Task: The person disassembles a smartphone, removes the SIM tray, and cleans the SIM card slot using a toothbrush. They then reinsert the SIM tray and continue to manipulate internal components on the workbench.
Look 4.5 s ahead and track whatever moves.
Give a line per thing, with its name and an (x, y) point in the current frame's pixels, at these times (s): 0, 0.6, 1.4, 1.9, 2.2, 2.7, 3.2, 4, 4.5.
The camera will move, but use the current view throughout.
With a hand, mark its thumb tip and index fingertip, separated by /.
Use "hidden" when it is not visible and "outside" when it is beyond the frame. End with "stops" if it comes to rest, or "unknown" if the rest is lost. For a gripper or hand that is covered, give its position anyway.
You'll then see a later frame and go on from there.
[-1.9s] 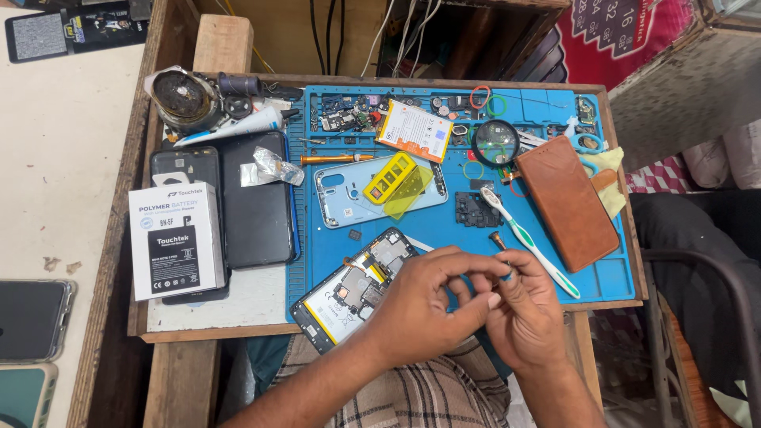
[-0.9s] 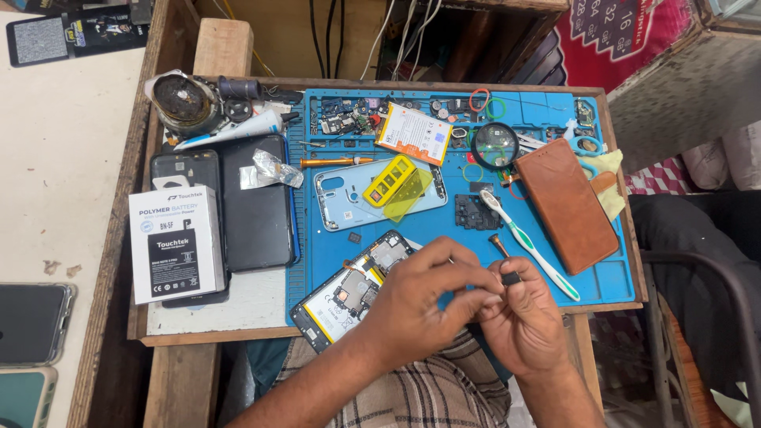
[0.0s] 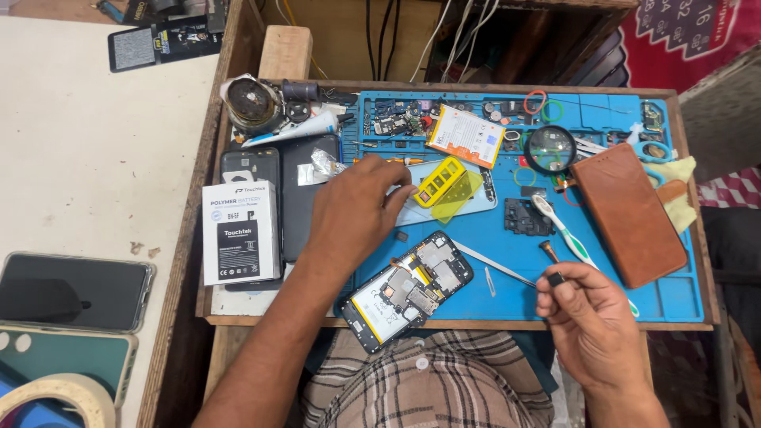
opened black smartphone: (407, 292) (425, 274) (417, 274) (412, 291) stops
small rectangular black and silver phone component: (555, 279) (566, 284) (580, 288) (559, 283) (554, 285) (551, 285) (539, 280) (529, 279) hidden
tiny black camera module: (402, 237) (402, 237) (402, 237) (378, 230) (378, 229) hidden hidden hidden hidden
left hand: (411, 192)/(403, 186) (421, 293)/(402, 239) (429, 304)/(399, 247) (386, 247)/(395, 232) (384, 245)/(397, 233) (391, 238)/(396, 235) (399, 235)/(390, 233) (390, 244)/(387, 241) (385, 239)/(391, 228)
right hand: (565, 285)/(552, 270) (582, 294)/(569, 275) (600, 297)/(582, 274) (577, 294)/(560, 271) (573, 293)/(556, 272) (570, 291)/(553, 272) (557, 287)/(542, 268) (547, 288)/(534, 270) (506, 261)/(501, 244)

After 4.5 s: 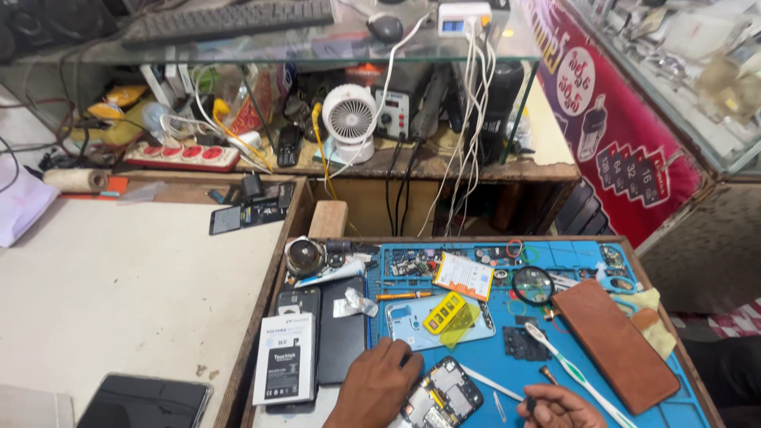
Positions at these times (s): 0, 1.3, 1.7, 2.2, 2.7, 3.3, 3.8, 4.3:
small rectangular black and silver phone component: hidden hidden (483, 397) (464, 393) (466, 400) (468, 402) stops
tiny black camera module: hidden (417, 356) (450, 374) (456, 390) (454, 388) (457, 391) hidden hidden
left hand: (410, 374)/(415, 363) (411, 362)/(424, 350) (444, 387)/(450, 365) (454, 396)/(458, 375) (450, 390)/(452, 377) (451, 392)/(453, 382) (462, 410)/(461, 389) (457, 401)/(461, 395)
right hand: (537, 406)/(530, 387) (540, 420)/(531, 400) (491, 401)/(489, 389) (472, 402)/(466, 397) (473, 403)/(466, 406) (476, 404)/(471, 412) (481, 405)/(476, 411) (480, 411)/(480, 420)

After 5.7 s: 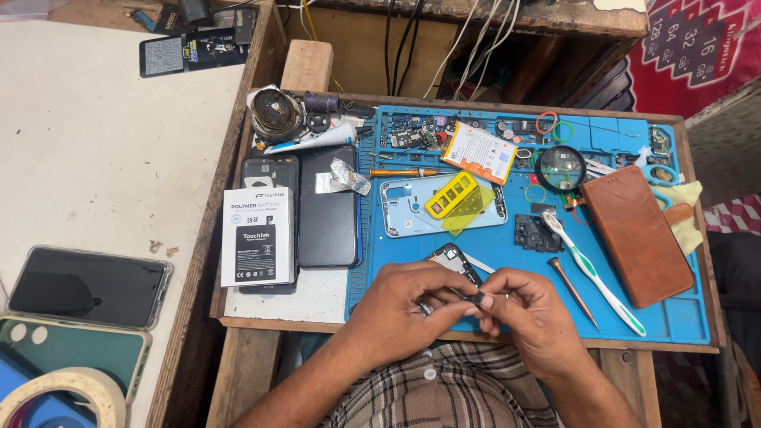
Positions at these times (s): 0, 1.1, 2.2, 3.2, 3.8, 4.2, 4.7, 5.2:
small rectangular black and silver phone component: (479, 298) (517, 245) (500, 236) stops
tiny black camera module: hidden (440, 265) (486, 291) (495, 296) (492, 295) (493, 297) (497, 292) (517, 288)
left hand: (468, 307)/(472, 289) (434, 262)/(440, 261) (477, 284)/(478, 289) (482, 296)/(489, 297) (483, 294)/(489, 297) (480, 295)/(486, 296) (487, 297)/(487, 295) (466, 284)/(467, 274)
right hand: (485, 297)/(483, 304) (525, 251)/(527, 244) (492, 302)/(500, 275) (507, 296)/(501, 293) (504, 294)/(498, 291) (505, 301)/(499, 294) (504, 300)/(502, 297) (525, 296)/(524, 272)

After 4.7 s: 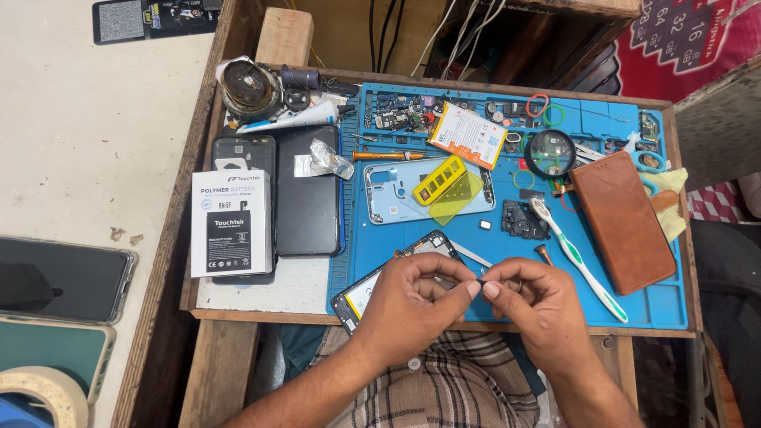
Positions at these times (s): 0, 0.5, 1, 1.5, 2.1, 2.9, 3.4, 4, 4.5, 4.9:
opened black smartphone: (390, 279) (390, 279) (390, 279) (390, 279) (390, 279) (390, 279) (390, 279) (390, 279) (390, 279) (422, 279)
tiny black camera module: (480, 282) (500, 276) (484, 282) (482, 280) (487, 279) (486, 282) (480, 284) (479, 287) (485, 265) (511, 292)
left hand: (471, 287)/(471, 285) (450, 275)/(451, 264) (471, 300)/(475, 282) (462, 307)/(476, 284) (475, 298)/(479, 279) (478, 299)/(483, 287) (474, 291)/(471, 275) (471, 298)/(469, 273) (477, 272)/(475, 249) (428, 317)/(409, 241)
right hand: (487, 289)/(485, 286) (508, 285)/(507, 260) (489, 295)/(484, 271) (489, 294)/(483, 271) (487, 295)/(492, 269) (489, 296)/(489, 280) (484, 296)/(491, 278) (486, 289)/(490, 276) (491, 273)/(496, 259) (510, 299)/(514, 283)

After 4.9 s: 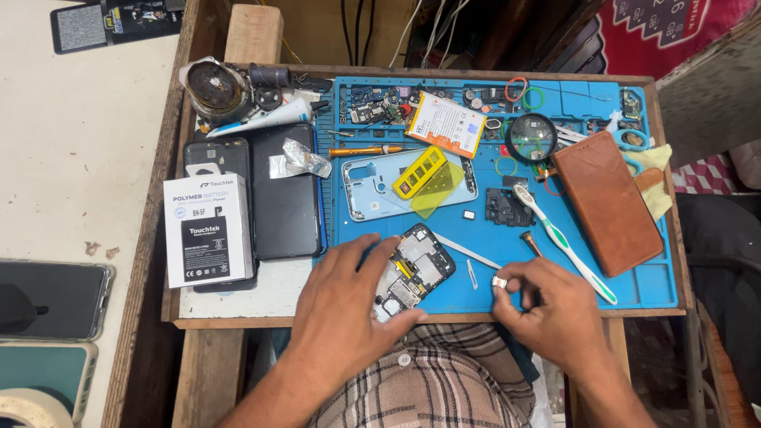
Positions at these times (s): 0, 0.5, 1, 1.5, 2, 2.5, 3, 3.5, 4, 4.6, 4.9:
opened black smartphone: (401, 277) (405, 277) (444, 280) (429, 358) (421, 359) (418, 357) (399, 348) (408, 347) (401, 347) (397, 345) (398, 341)
left hand: (415, 313)/(392, 237) (417, 303)/(393, 231) (461, 327)/(420, 215) (421, 351)/(447, 308) (409, 338)/(452, 304) (406, 330)/(457, 304) (386, 310)/(427, 288) (390, 302)/(443, 293) (383, 297)/(437, 289) (381, 296)/(433, 288) (392, 307)/(422, 272)
right hand: (499, 289)/(502, 273) (474, 296)/(485, 261) (445, 289)/(458, 232) (444, 362)/(450, 263) (443, 365)/(444, 269) (441, 358)/(442, 267) (501, 282)/(497, 265) (474, 294)/(477, 280) (468, 302)/(479, 291) (470, 306)/(470, 295) (465, 302)/(466, 282)

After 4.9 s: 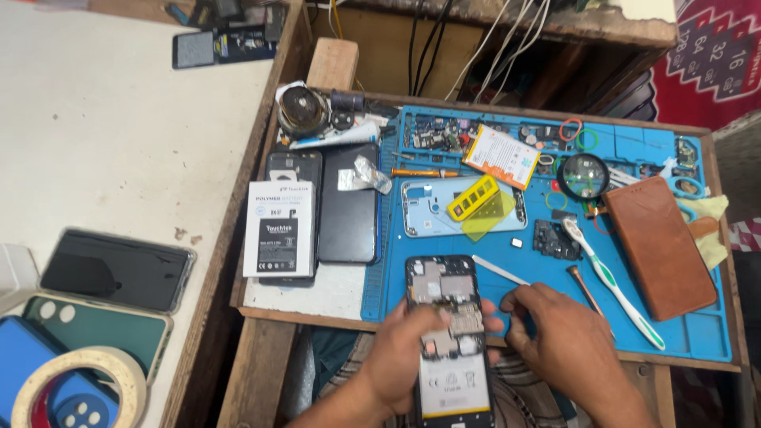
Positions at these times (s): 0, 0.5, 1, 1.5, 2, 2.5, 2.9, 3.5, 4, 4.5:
opened black smartphone: (449, 341) (478, 325) (537, 340) (514, 332) (487, 320) stops
thin metal SIM ejector pin: hidden hidden hidden (542, 278) (532, 299) stops
left hand: (444, 312)/(471, 284) (482, 344)/(461, 250) (497, 325)/(497, 274) (494, 348)/(495, 264) (483, 344)/(506, 267) (476, 344)/(504, 267) (472, 346)/(503, 265) stops
right hand: (508, 322)/(510, 302) (507, 323)/(509, 304) (529, 301)/(532, 291) (556, 299)/(556, 281) (557, 330)/(566, 324) (548, 317)/(557, 315) (555, 312)/(562, 312) stops

